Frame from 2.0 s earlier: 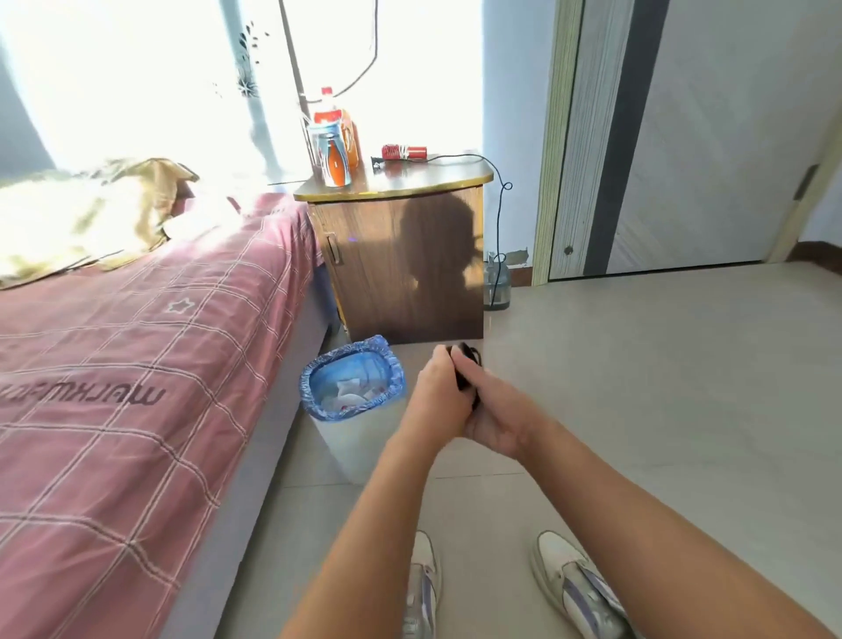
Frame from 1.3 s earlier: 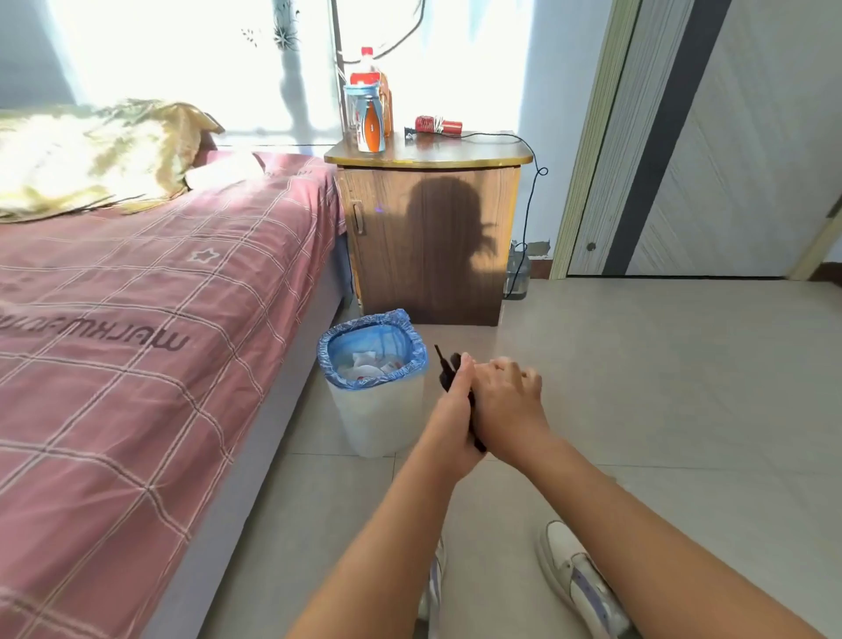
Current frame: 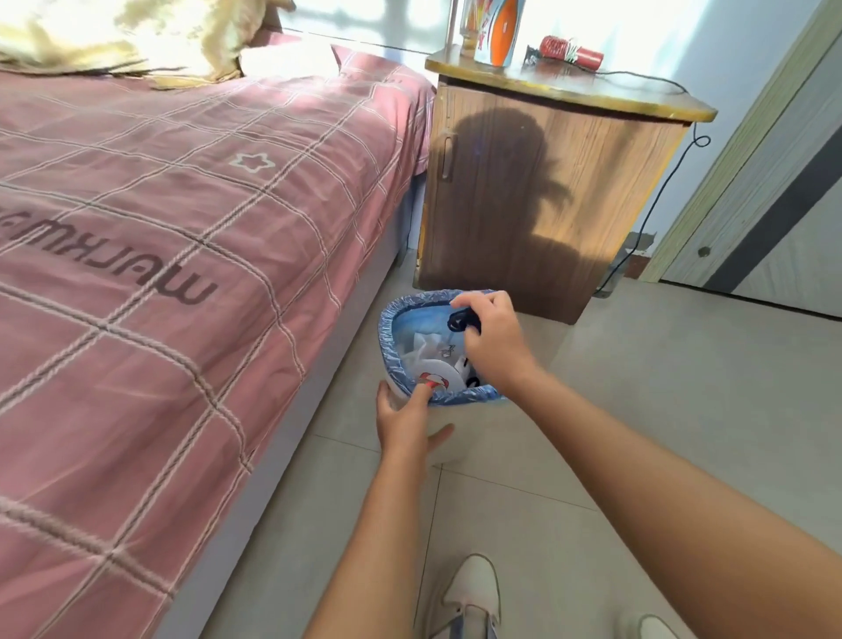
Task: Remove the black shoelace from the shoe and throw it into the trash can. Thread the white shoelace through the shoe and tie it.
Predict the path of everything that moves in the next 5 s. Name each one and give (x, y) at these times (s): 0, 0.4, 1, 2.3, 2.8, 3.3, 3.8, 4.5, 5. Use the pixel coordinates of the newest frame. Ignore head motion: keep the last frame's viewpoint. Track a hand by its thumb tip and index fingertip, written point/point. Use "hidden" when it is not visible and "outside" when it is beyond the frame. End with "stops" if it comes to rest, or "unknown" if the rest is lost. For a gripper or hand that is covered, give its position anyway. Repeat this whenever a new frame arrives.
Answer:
white and purple sneaker: (470, 603) (470, 603) outside outside stops
white and purple sneaker: (657, 628) (657, 628) outside outside outside stops
white shoelace: hidden hidden (742, 613) (744, 632) outside outside outside outside outside
left hand: (433, 384)/(392, 373) (424, 375)/(409, 380) outside/(484, 614) outside/(606, 633) outside outside outside outside outside
right hand: (474, 327)/(459, 306) (492, 393)/(484, 377) outside outside/(716, 595) outside outside outside outside outside

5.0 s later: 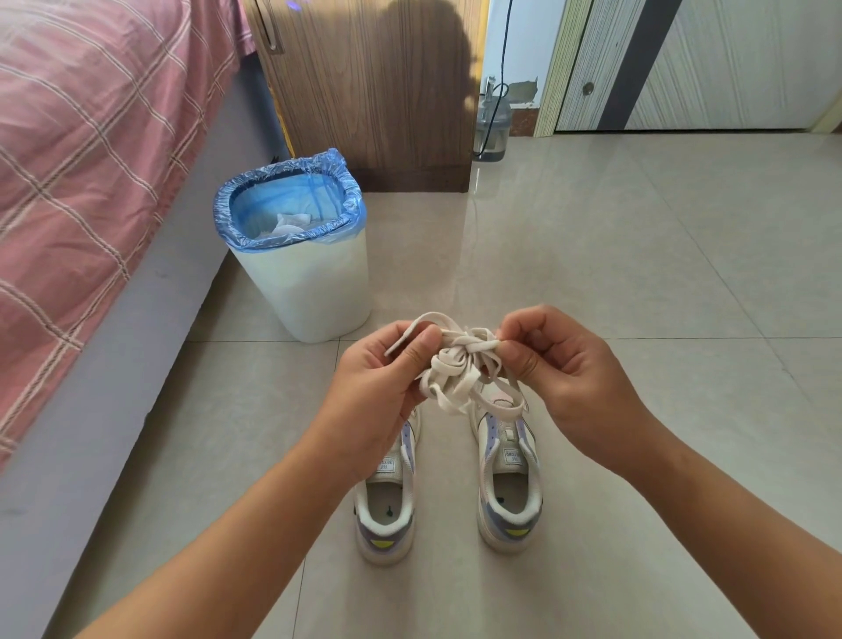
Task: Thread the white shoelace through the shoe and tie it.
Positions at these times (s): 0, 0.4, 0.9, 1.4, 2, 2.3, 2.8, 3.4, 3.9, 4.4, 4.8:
white shoelace: (460, 366) (453, 358) (466, 366) (441, 346) (447, 344) (441, 338) (380, 317) (383, 322) (429, 273) (433, 266) (420, 230)
white shoelace: hidden hidden hidden hidden hidden hidden (490, 319) (441, 467) (447, 453) stops
left hand: (437, 339)/(453, 336) (446, 337)/(448, 331) (453, 353)/(450, 343) (417, 328)/(419, 332) (423, 334)/(432, 324) (380, 321)/(392, 323) (311, 294)/(339, 301) (376, 264)/(403, 280) (357, 247)/(387, 259) (276, 252)/(293, 262) (210, 234)/(221, 245)
right hand: (500, 355)/(497, 352) (483, 377)/(486, 346) (483, 360)/(485, 348) (489, 363)/(495, 356) (503, 335)/(507, 325) (518, 326)/(525, 314) (564, 304)/(569, 301) (513, 333)/(498, 308) (505, 290)/(490, 312) (599, 280)/(592, 295) (631, 305)/(629, 315)

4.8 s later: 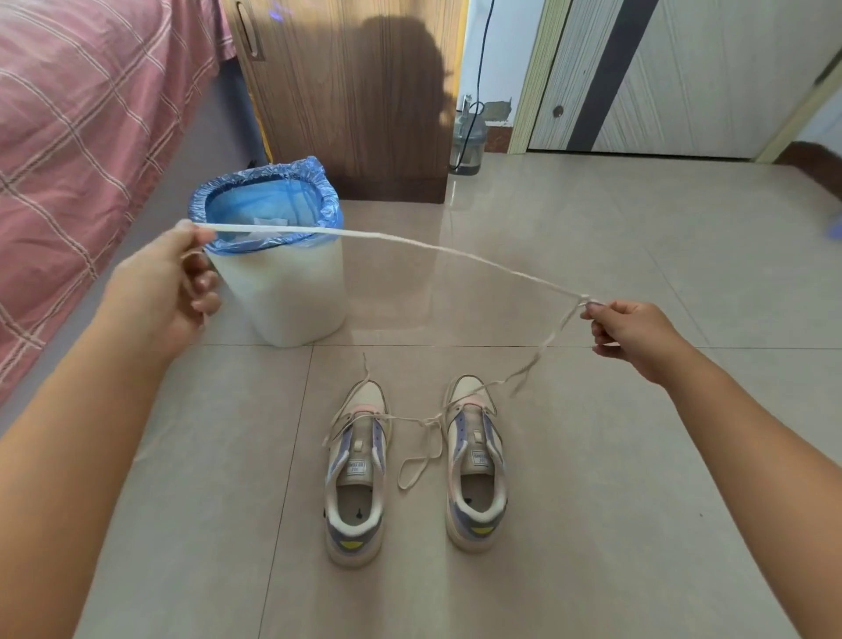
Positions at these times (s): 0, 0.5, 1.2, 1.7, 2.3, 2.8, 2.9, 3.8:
white and purple sneaker: (357, 470) (357, 470) (357, 470) (357, 470) (357, 470) (377, 475) stops
white and purple sneaker: (475, 461) (475, 461) (475, 461) (475, 461) (475, 461) (470, 461) (476, 461) (502, 484)
white shoelace: (395, 238) (263, 373) (387, 362) (310, 423) (315, 482) (317, 573) (317, 573) (376, 388)
white shoelace: (421, 448) (421, 448) (421, 448) (420, 444) (492, 352) (521, 388) stops
left hand: (186, 235)/(196, 246) (263, 259)/(280, 282) (287, 338)/(262, 299) (323, 369)/(325, 395) (346, 481)/(323, 469) (358, 479)/(341, 447) (365, 482)/(346, 473) (336, 395)/(331, 424)
right hand: (590, 314)/(587, 324) (547, 321)/(548, 302) (486, 309)/(487, 326) (429, 392)/(428, 375) (539, 329)/(534, 331) (478, 465)/(480, 423) (495, 463)/(485, 439) (416, 367)/(417, 391)

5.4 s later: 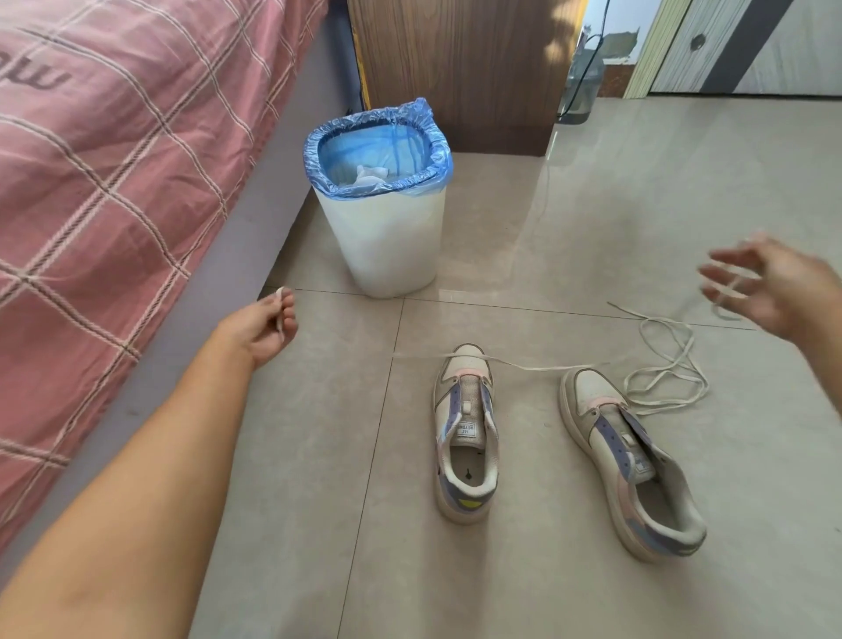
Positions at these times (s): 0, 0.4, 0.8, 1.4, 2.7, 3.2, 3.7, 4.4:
white and purple sneaker: (466, 432) (466, 432) (466, 432) (466, 432) (466, 432) (466, 432) (466, 432) (475, 495)
white shoelace: hidden (500, 315) (514, 382) (527, 342) (509, 352) (501, 352) stops

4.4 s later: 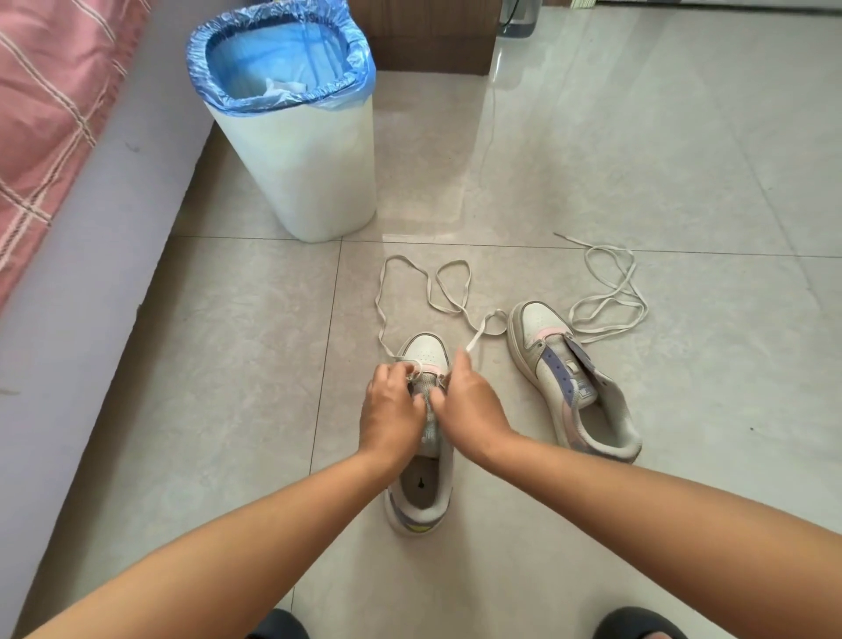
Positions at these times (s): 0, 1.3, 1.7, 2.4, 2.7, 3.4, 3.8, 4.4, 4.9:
white and purple sneaker: (424, 437) (424, 439) (424, 438) (425, 441) (419, 420) (419, 415) (419, 415) (426, 409) (419, 395)
white shoelace: (445, 290) (443, 291) (447, 289) (436, 290) (432, 292) (419, 296) (419, 295) (418, 297) (404, 394)
left hand: (413, 391)/(412, 364) (404, 387)/(406, 371) (406, 382)/(402, 369) (426, 429)/(403, 382) (394, 427)/(394, 378) (412, 364)/(420, 367) (418, 360)/(430, 360) (452, 393)/(395, 353) (446, 386)/(392, 338)
right hand: (438, 387)/(450, 357) (432, 431)/(431, 418) (434, 432)/(423, 414) (429, 381)/(421, 373) (423, 368)/(420, 380) (423, 364)/(423, 361) (421, 352)/(431, 346) (411, 362)/(413, 359) (390, 491)/(389, 493)

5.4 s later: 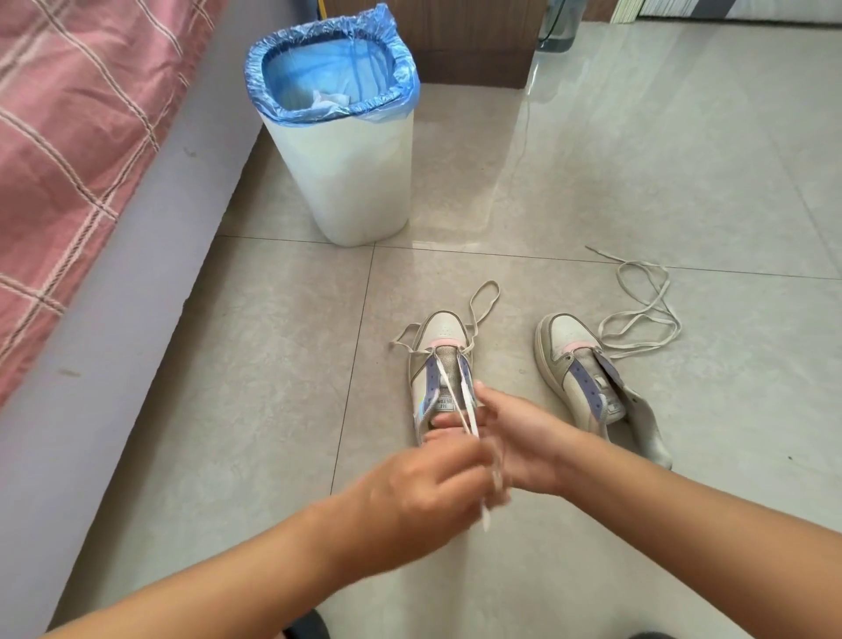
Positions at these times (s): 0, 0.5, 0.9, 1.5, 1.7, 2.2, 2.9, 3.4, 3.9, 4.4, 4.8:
white shoelace: (460, 402) (451, 368) (459, 361) (447, 377) (447, 379) (443, 379) (442, 372) (442, 381) (438, 384) (435, 397) (444, 451)
left hand: (494, 484)/(497, 476) (408, 320)/(412, 308) (423, 270)/(427, 267) (461, 424)/(424, 369) (454, 390)/(419, 363) (427, 384)/(418, 373) (396, 319)/(400, 326) (407, 329)/(405, 331) (418, 306)/(417, 310) (437, 428)/(396, 380) (433, 395)/(475, 425)
right hand: (467, 382)/(441, 415) (457, 392)/(446, 407) (462, 411)/(456, 422) (454, 393)/(450, 409) (443, 414)/(447, 455) (480, 417)/(480, 453) (457, 404)/(475, 412) (459, 422)/(474, 419) (458, 420)/(469, 416) (441, 431)/(463, 477) (456, 517)/(457, 576)

